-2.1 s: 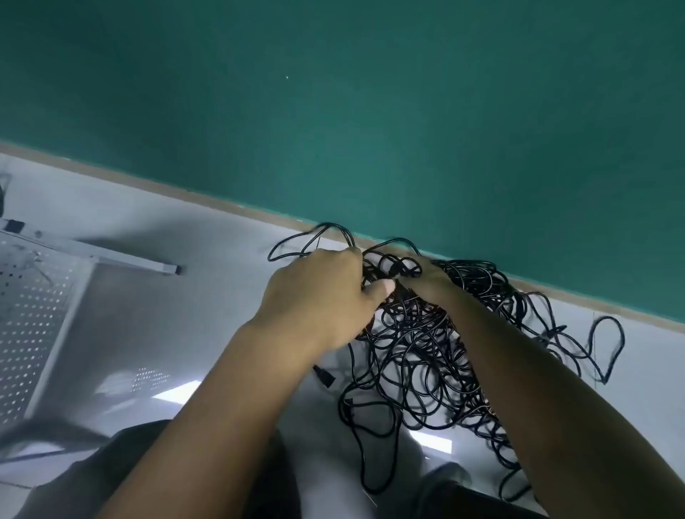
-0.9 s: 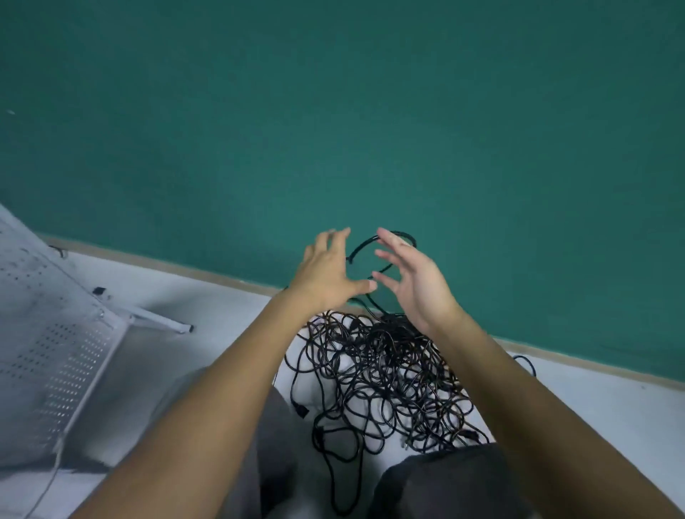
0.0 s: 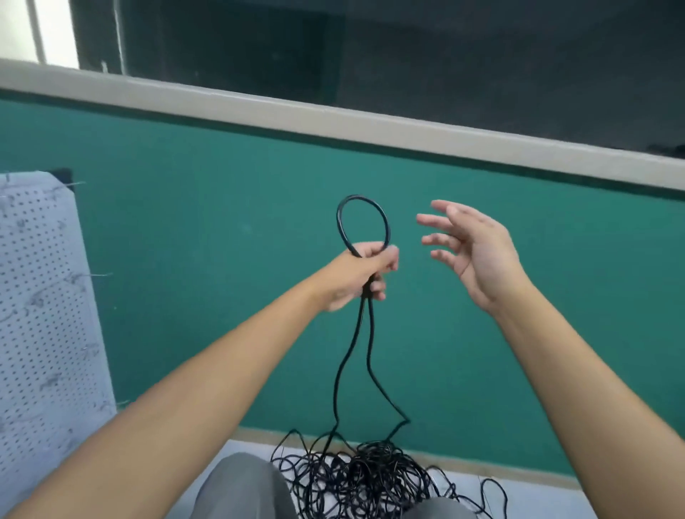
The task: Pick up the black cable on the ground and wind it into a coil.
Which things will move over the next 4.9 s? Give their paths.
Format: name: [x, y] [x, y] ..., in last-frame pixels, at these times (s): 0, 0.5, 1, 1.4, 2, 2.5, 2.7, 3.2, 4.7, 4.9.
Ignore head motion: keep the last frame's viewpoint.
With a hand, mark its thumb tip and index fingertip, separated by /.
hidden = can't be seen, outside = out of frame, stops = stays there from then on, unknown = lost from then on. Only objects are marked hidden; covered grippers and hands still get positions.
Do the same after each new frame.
black power cable: [366, 291] [327, 314] [382, 329] [370, 360] [320, 362] [365, 398] [353, 434] [345, 400] [395, 387] [403, 393]
left hand: [398, 251]/[394, 267] [345, 217]/[341, 243] [335, 325]/[380, 351] [372, 358]/[370, 394] [308, 271]/[317, 301] [349, 408]/[380, 441] [359, 399]/[368, 429] [345, 327]/[362, 353] [382, 349]/[348, 361] [381, 352]/[351, 370]
right hand: [445, 210]/[430, 207] [323, 373]/[309, 390] [391, 288]/[379, 300] [393, 293]/[364, 314] [303, 433]/[291, 437] [367, 338]/[356, 342] [383, 351]/[361, 370] [338, 436]/[329, 438] [397, 350]/[393, 329] [389, 354]/[381, 352]

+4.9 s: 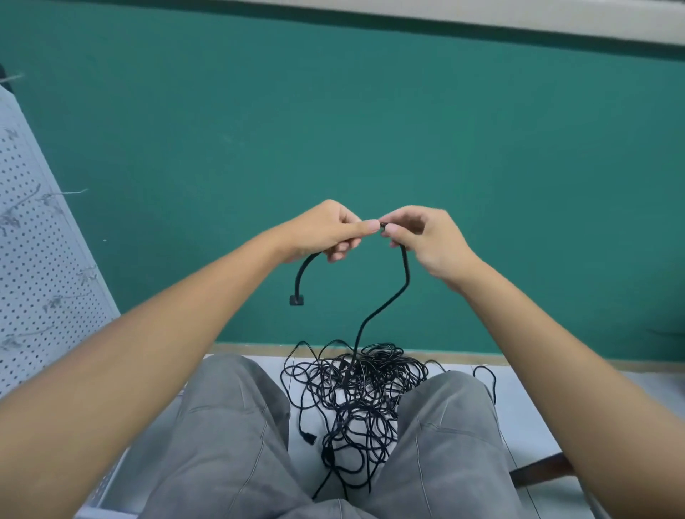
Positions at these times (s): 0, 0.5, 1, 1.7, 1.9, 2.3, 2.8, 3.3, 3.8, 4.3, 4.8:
black power cable: [405, 262] [404, 214] [355, 234] [275, 333] [236, 338] [189, 362] [242, 362] [263, 353] [273, 350] [284, 352] [284, 361]
left hand: [381, 224]/[351, 244] [328, 242]/[330, 259] [277, 218]/[326, 224] [245, 301]/[295, 296] [208, 307]/[233, 304] [155, 325]/[167, 331] [227, 324]/[255, 338] [278, 348]/[284, 345] [272, 340]/[289, 344] [299, 353]/[310, 376] [304, 357]/[299, 385]
right hand: [388, 229]/[381, 227] [427, 225]/[420, 224] [364, 272]/[356, 277] [301, 349]/[309, 358] [282, 385]/[277, 394] [282, 427]/[278, 425] [271, 366]/[269, 359] [299, 343]/[307, 346] [309, 356]/[312, 353] [298, 332]/[306, 344] [300, 330]/[295, 325]

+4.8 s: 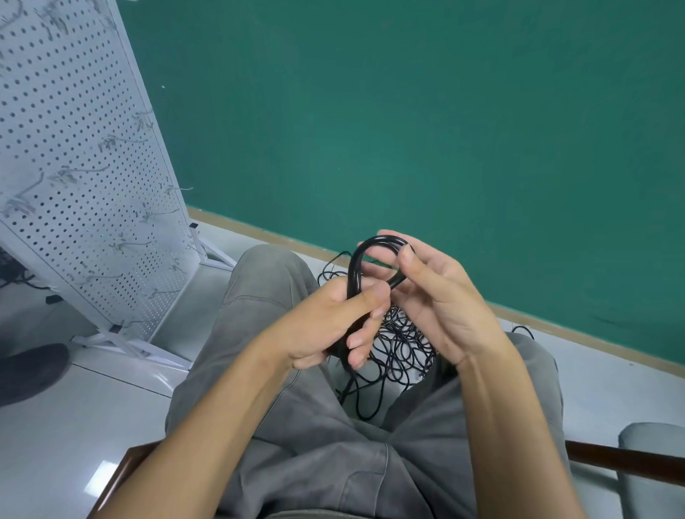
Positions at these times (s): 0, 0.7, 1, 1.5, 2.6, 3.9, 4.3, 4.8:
black power cable: [362, 280] [361, 282] [337, 263] [265, 250] [363, 277] [367, 285] [366, 287] [289, 247]
left hand: [391, 284]/[376, 314] [357, 252]/[376, 304] [320, 233]/[352, 276] [240, 214]/[265, 238] [377, 273]/[393, 299] [384, 293]/[404, 297] [386, 296]/[375, 318] [296, 225]/[308, 242]
right hand: [395, 250]/[379, 239] [404, 239]/[386, 228] [392, 250]/[358, 253] [321, 338]/[323, 349] [374, 280]/[407, 270] [410, 257]/[407, 258] [406, 252]/[413, 249] [362, 285]/[319, 326]

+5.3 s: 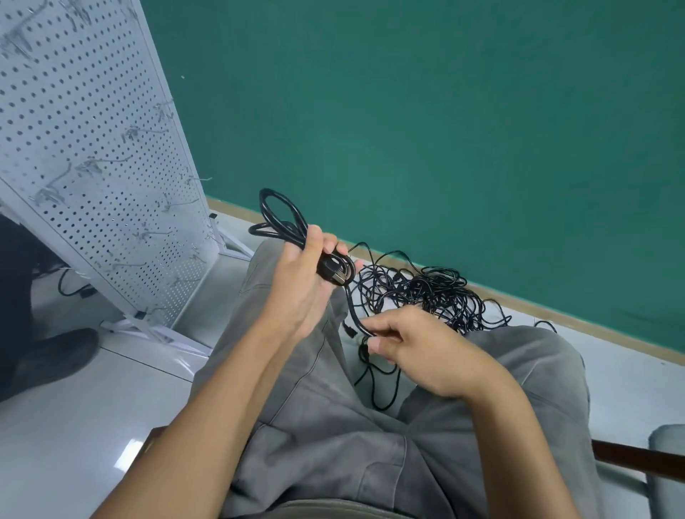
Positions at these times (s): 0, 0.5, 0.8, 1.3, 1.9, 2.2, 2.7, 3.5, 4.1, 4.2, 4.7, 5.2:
black power cable: [305, 241] [348, 254] [352, 261] [372, 272] [356, 261] [363, 261] [378, 272] [376, 269] [380, 282] [383, 280] [321, 245] [322, 241]
left hand: [318, 224]/[322, 236] [358, 247]/[365, 261] [355, 243]/[370, 259] [385, 272]/[404, 279] [376, 274]/[384, 259] [378, 254]/[393, 275] [413, 287]/[393, 292] [394, 264]/[401, 286] [407, 285]/[409, 299] [412, 286]/[420, 306] [327, 221]/[340, 240] [338, 236]/[335, 261]
right hand: [369, 337]/[360, 335] [394, 279]/[398, 273] [372, 291]/[397, 280] [374, 292]/[398, 274] [402, 300]/[398, 295] [413, 274]/[409, 274] [433, 248]/[437, 264] [420, 258]/[422, 260] [422, 249]/[440, 242] [421, 249]/[417, 252] [398, 276]/[343, 312] [374, 314]/[352, 299]

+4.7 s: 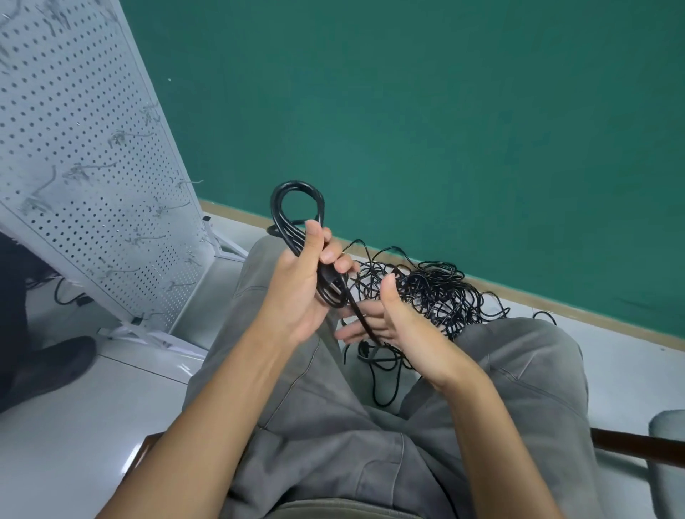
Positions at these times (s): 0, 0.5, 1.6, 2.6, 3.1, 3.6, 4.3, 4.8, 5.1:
black power cable: [310, 244] [312, 240] [339, 253] [362, 264] [282, 244] [287, 251] [365, 270] [358, 265] [333, 260]
left hand: [315, 220]/[329, 238] [328, 234]/[327, 259] [362, 247]/[354, 267] [396, 266]/[395, 291] [296, 223]/[301, 244] [291, 227]/[304, 245] [380, 256]/[390, 290] [384, 265]/[381, 281] [362, 249]/[349, 266]
right hand: [389, 272]/[336, 311] [366, 311]/[344, 297] [396, 286]/[397, 282] [415, 237]/[404, 245] [368, 282]/[349, 333] [372, 313]/[353, 297] [375, 288]/[406, 283] [395, 283]/[394, 278] [391, 306]/[397, 299]

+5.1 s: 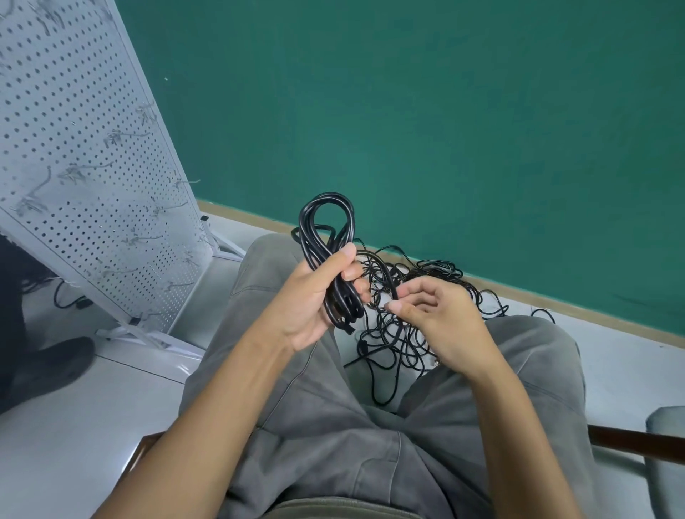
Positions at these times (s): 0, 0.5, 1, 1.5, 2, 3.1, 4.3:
black power cable: [330, 259] [360, 273] [375, 289] [316, 251] [297, 239] [356, 259] [364, 274]
left hand: [359, 248]/[345, 265] [388, 279]/[388, 287] [405, 302]/[410, 300] [337, 233]/[339, 252] [314, 228]/[329, 244] [372, 250]/[383, 267] [393, 283]/[396, 280]
right hand: [388, 305]/[394, 297] [404, 261]/[407, 261] [406, 247]/[406, 251] [395, 269]/[341, 314] [361, 331]/[362, 332] [383, 286]/[393, 291] [419, 253]/[412, 251]

